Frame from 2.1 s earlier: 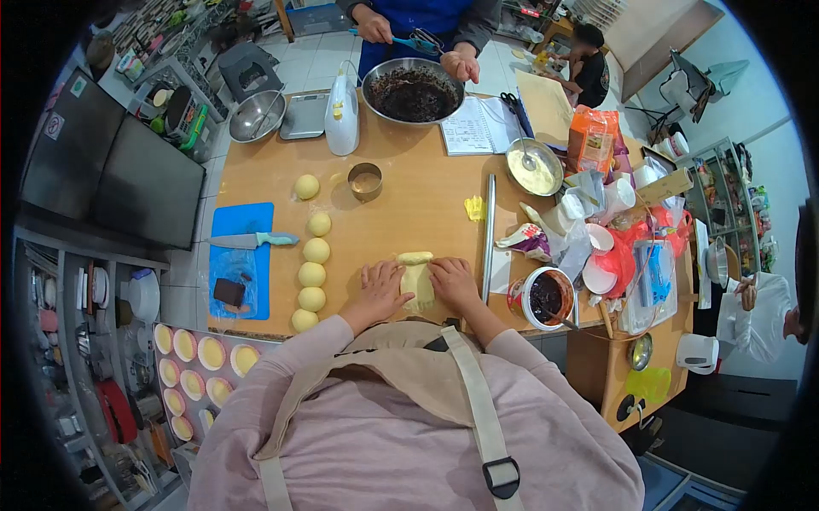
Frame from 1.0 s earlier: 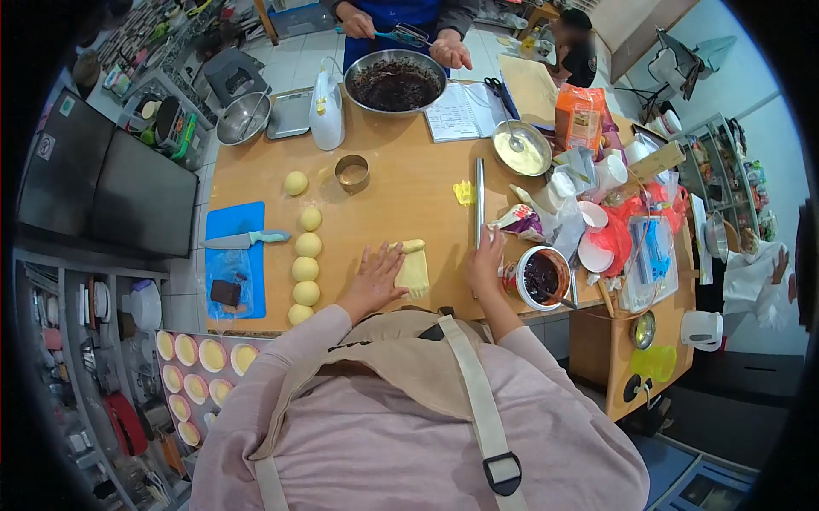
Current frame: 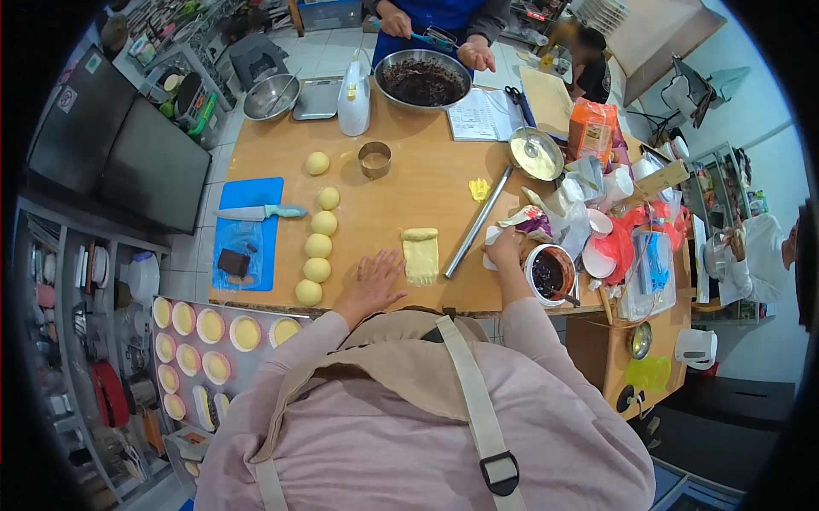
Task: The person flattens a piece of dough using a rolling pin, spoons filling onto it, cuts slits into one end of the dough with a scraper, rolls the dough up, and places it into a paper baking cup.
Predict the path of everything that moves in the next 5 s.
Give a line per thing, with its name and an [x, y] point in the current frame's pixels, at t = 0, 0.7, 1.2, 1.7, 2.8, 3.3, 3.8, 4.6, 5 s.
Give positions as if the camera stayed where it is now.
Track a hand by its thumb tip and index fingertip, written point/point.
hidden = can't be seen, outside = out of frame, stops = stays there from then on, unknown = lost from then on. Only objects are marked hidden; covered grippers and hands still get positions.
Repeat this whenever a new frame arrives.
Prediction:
white plastic dough scraper: [493, 248] [491, 248] [506, 261] [527, 281] [480, 258] [420, 256] [404, 254] [403, 253] hidden
left hand: [405, 295]/[403, 261] [446, 299]/[447, 267] [464, 287]/[471, 265] [476, 294]/[479, 266] [404, 290]/[407, 258] [404, 296]/[408, 263] stops
right hand: [482, 250]/[510, 232] [479, 246]/[518, 232] [490, 266]/[492, 255] [505, 275]/[509, 262] [476, 261]/[486, 251] [423, 268]/[439, 234] [410, 267]/[423, 228] stops

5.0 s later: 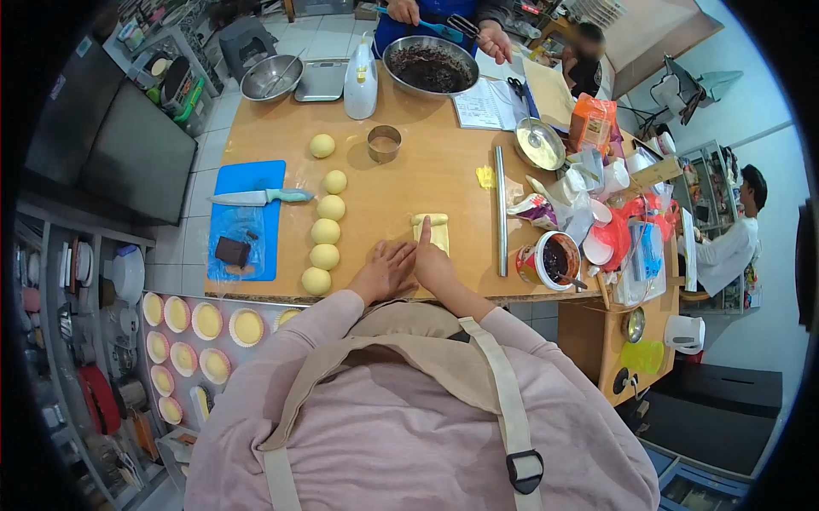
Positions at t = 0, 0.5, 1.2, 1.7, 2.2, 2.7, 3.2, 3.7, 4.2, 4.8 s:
right hand: [418, 255]/[432, 217] [420, 252]/[433, 215] [428, 254]/[442, 217] [425, 255]/[438, 216] [422, 257]/[434, 216] [433, 256]/[448, 216] [428, 257]/[442, 217] [426, 259]/[439, 218] [437, 256]/[450, 218] [432, 255]/[442, 214]

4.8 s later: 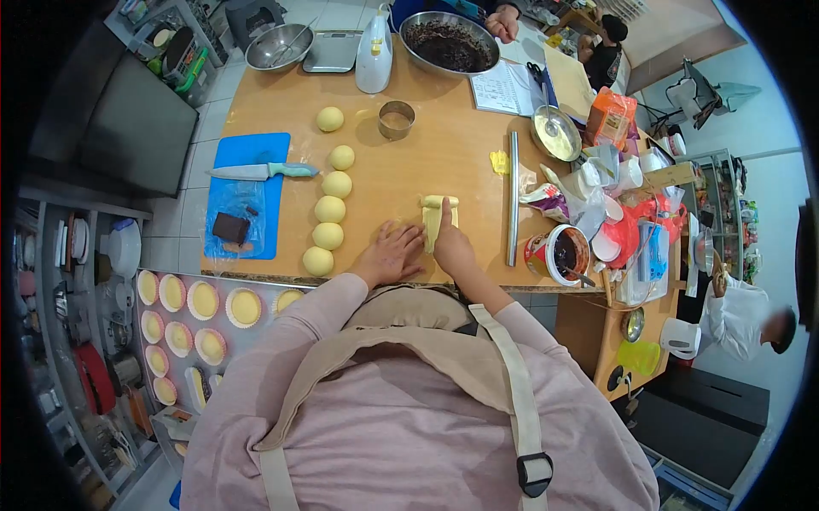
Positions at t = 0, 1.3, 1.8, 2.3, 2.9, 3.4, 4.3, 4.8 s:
white plastic dough scraper: [440, 221] [447, 221] [451, 222] [453, 225] [452, 221] [457, 224] [466, 218] [462, 225]
right hand: [440, 240]/[454, 198] [447, 239]/[462, 198] [448, 238]/[468, 200] [451, 244]/[468, 204] [449, 238]/[469, 201] [457, 240]/[475, 203] [464, 234]/[484, 197] [462, 241]/[480, 204]

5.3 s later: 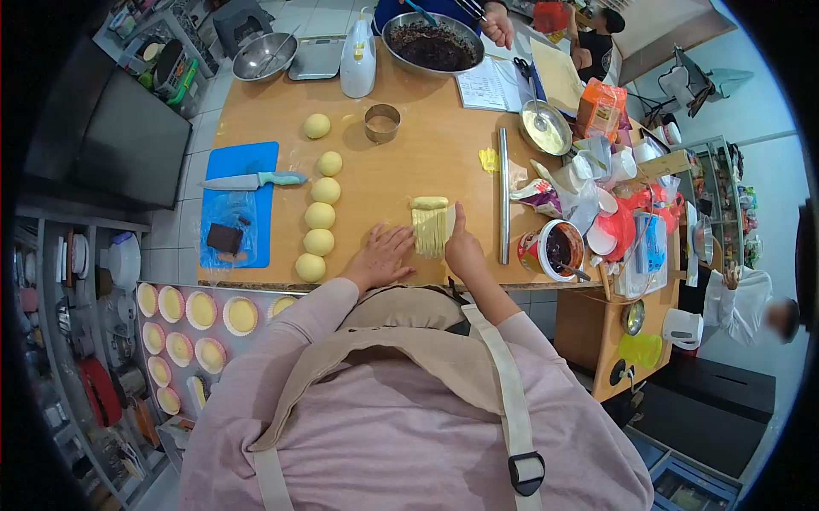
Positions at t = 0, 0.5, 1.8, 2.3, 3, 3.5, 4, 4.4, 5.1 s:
white plastic dough scraper: [450, 225] [449, 227] [436, 224] [431, 223] [439, 223] [430, 227] [427, 230] stops
right hand: [450, 241]/[465, 203] [449, 242]/[461, 202] [435, 242]/[452, 202] [433, 243]/[446, 200] [440, 238]/[457, 201] [431, 246]/[445, 204] [427, 250]/[443, 207] [426, 242]/[444, 203] [422, 242]/[437, 201]

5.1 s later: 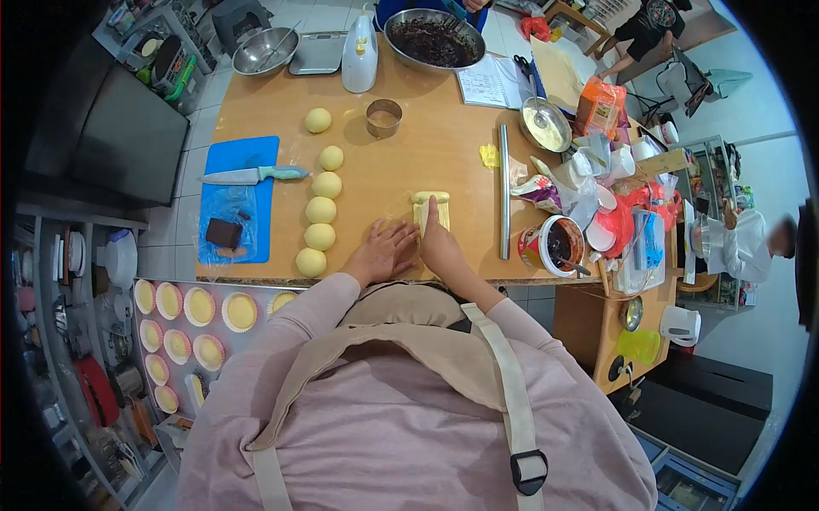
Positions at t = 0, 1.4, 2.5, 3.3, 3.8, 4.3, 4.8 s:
flattened, rolled piece of yellow dough: [430, 217] [430, 217] [430, 217] [436, 216] [438, 224] [437, 236] [434, 245]
white plastic dough scraper: [425, 222] [424, 222] [477, 200] [484, 198] stops
left hand: [416, 265]/[416, 231] [414, 265]/[413, 233] [414, 252]/[407, 209] [430, 233]/[424, 191] [428, 242]/[425, 205] [427, 252]/[432, 219] [428, 257]/[434, 228]
right hand: [423, 237]/[439, 196] [424, 238]/[439, 199] [461, 200]/[478, 169] [437, 223]/[447, 186] [444, 237]/[451, 204] [441, 248]/[442, 217] [440, 257]/[440, 226]

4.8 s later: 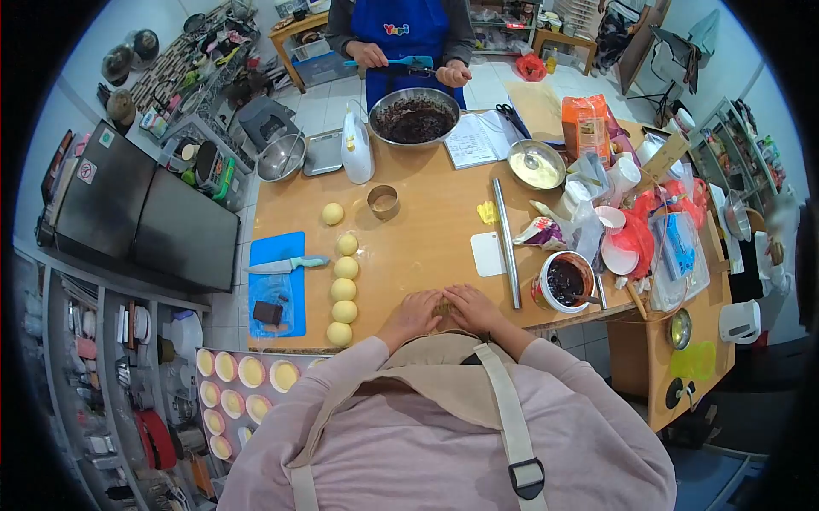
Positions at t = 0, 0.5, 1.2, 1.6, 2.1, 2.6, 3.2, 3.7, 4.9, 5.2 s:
left hand: [438, 319]/[439, 291] [440, 327]/[441, 295] [437, 322]/[435, 294] [434, 322]/[430, 293] [429, 319]/[430, 300] [434, 325]/[438, 299] [439, 323]/[445, 297] stops
right hand: [451, 316]/[445, 288] [455, 326]/[448, 297] [454, 322]/[452, 289] [456, 322]/[453, 292] [448, 324]/[440, 304] [447, 328]/[444, 299] [450, 320]/[449, 289] [454, 325]/[446, 293] [454, 303]/[452, 300] [456, 305]/[457, 300]

